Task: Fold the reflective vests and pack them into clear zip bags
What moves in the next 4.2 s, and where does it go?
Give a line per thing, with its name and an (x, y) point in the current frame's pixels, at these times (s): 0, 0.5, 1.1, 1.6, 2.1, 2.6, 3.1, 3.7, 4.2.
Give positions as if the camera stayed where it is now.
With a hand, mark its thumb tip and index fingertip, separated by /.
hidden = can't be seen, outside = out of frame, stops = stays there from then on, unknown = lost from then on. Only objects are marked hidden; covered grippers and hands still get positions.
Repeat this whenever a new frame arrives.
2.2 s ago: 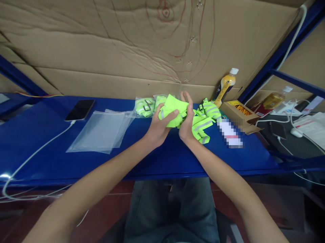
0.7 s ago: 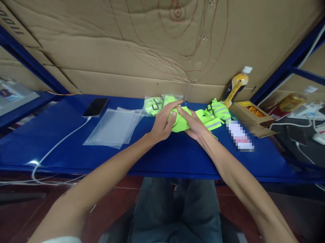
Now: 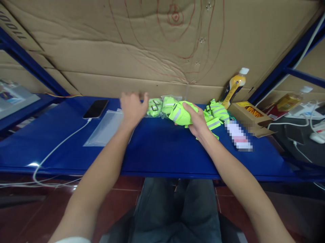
neon yellow reflective vest: (182, 113) (185, 111) (189, 109) (181, 126) (180, 116) (176, 117) (177, 118) (175, 121) (174, 122)
clear zip bag: (107, 128) (123, 125) (147, 117) (148, 117) (163, 102) (169, 85) (170, 92) (164, 98) (164, 99)
left hand: (150, 93)/(145, 99) (132, 104)/(126, 107) (158, 89)/(150, 99) (163, 98)/(161, 103) (133, 78)/(133, 90) (175, 103)/(169, 105) (175, 106)/(171, 106) (173, 108)/(169, 108) (168, 108)/(166, 110)
right hand: (181, 102)/(181, 104) (186, 99)/(186, 101) (193, 96)/(189, 98) (177, 120)/(172, 119) (176, 105)/(176, 106) (167, 121)/(165, 116) (169, 118)/(168, 114) (168, 120)/(167, 116) (166, 122)/(165, 119)

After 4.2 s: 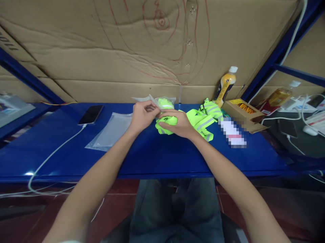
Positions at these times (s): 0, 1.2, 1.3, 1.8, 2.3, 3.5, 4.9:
neon yellow reflective vest: (167, 124) (166, 123) (166, 123) (167, 122) (168, 122) (171, 119) (191, 115)
clear zip bag: (150, 102) (147, 99) (148, 98) (156, 92) (162, 97) (157, 100) (160, 111)
left hand: (160, 110)/(159, 112) (159, 112)/(156, 118) (159, 112)/(155, 118) (161, 113)/(158, 118) (160, 110)/(159, 114) (146, 100)/(144, 102) (171, 124)/(163, 97)
right hand: (158, 124)/(158, 121) (158, 125)/(157, 120) (158, 125)/(157, 122) (159, 123)/(157, 113) (160, 124)/(157, 111) (168, 116)/(168, 110) (190, 110)/(187, 105)

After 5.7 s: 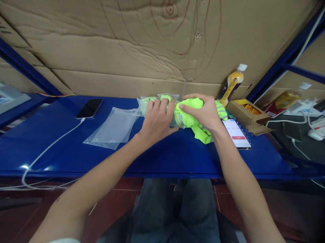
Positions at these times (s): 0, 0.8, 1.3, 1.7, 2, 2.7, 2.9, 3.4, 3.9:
neon yellow reflective vest: (189, 113) (176, 112) (177, 108) (174, 111) (175, 111) (175, 111) (175, 113) (178, 110) (172, 110)
clear zip bag: (164, 110) (153, 108) (150, 107) (152, 107) (153, 108) (155, 109) (156, 109) (153, 104) (150, 109)
left hand: (182, 124)/(176, 103) (174, 115)/(167, 100) (175, 112)/(165, 99) (168, 111)/(162, 101) (172, 114)/(167, 101) (176, 117)/(171, 104) (179, 120)/(172, 104) (181, 120)/(172, 97) (178, 115)/(166, 100)
right hand: (178, 107)/(182, 101) (166, 114)/(173, 109) (166, 112)/(178, 97) (164, 114)/(172, 106) (164, 117)/(171, 106) (168, 107)/(179, 106) (167, 112)/(177, 109) (172, 104)/(184, 107) (167, 108)/(175, 107)

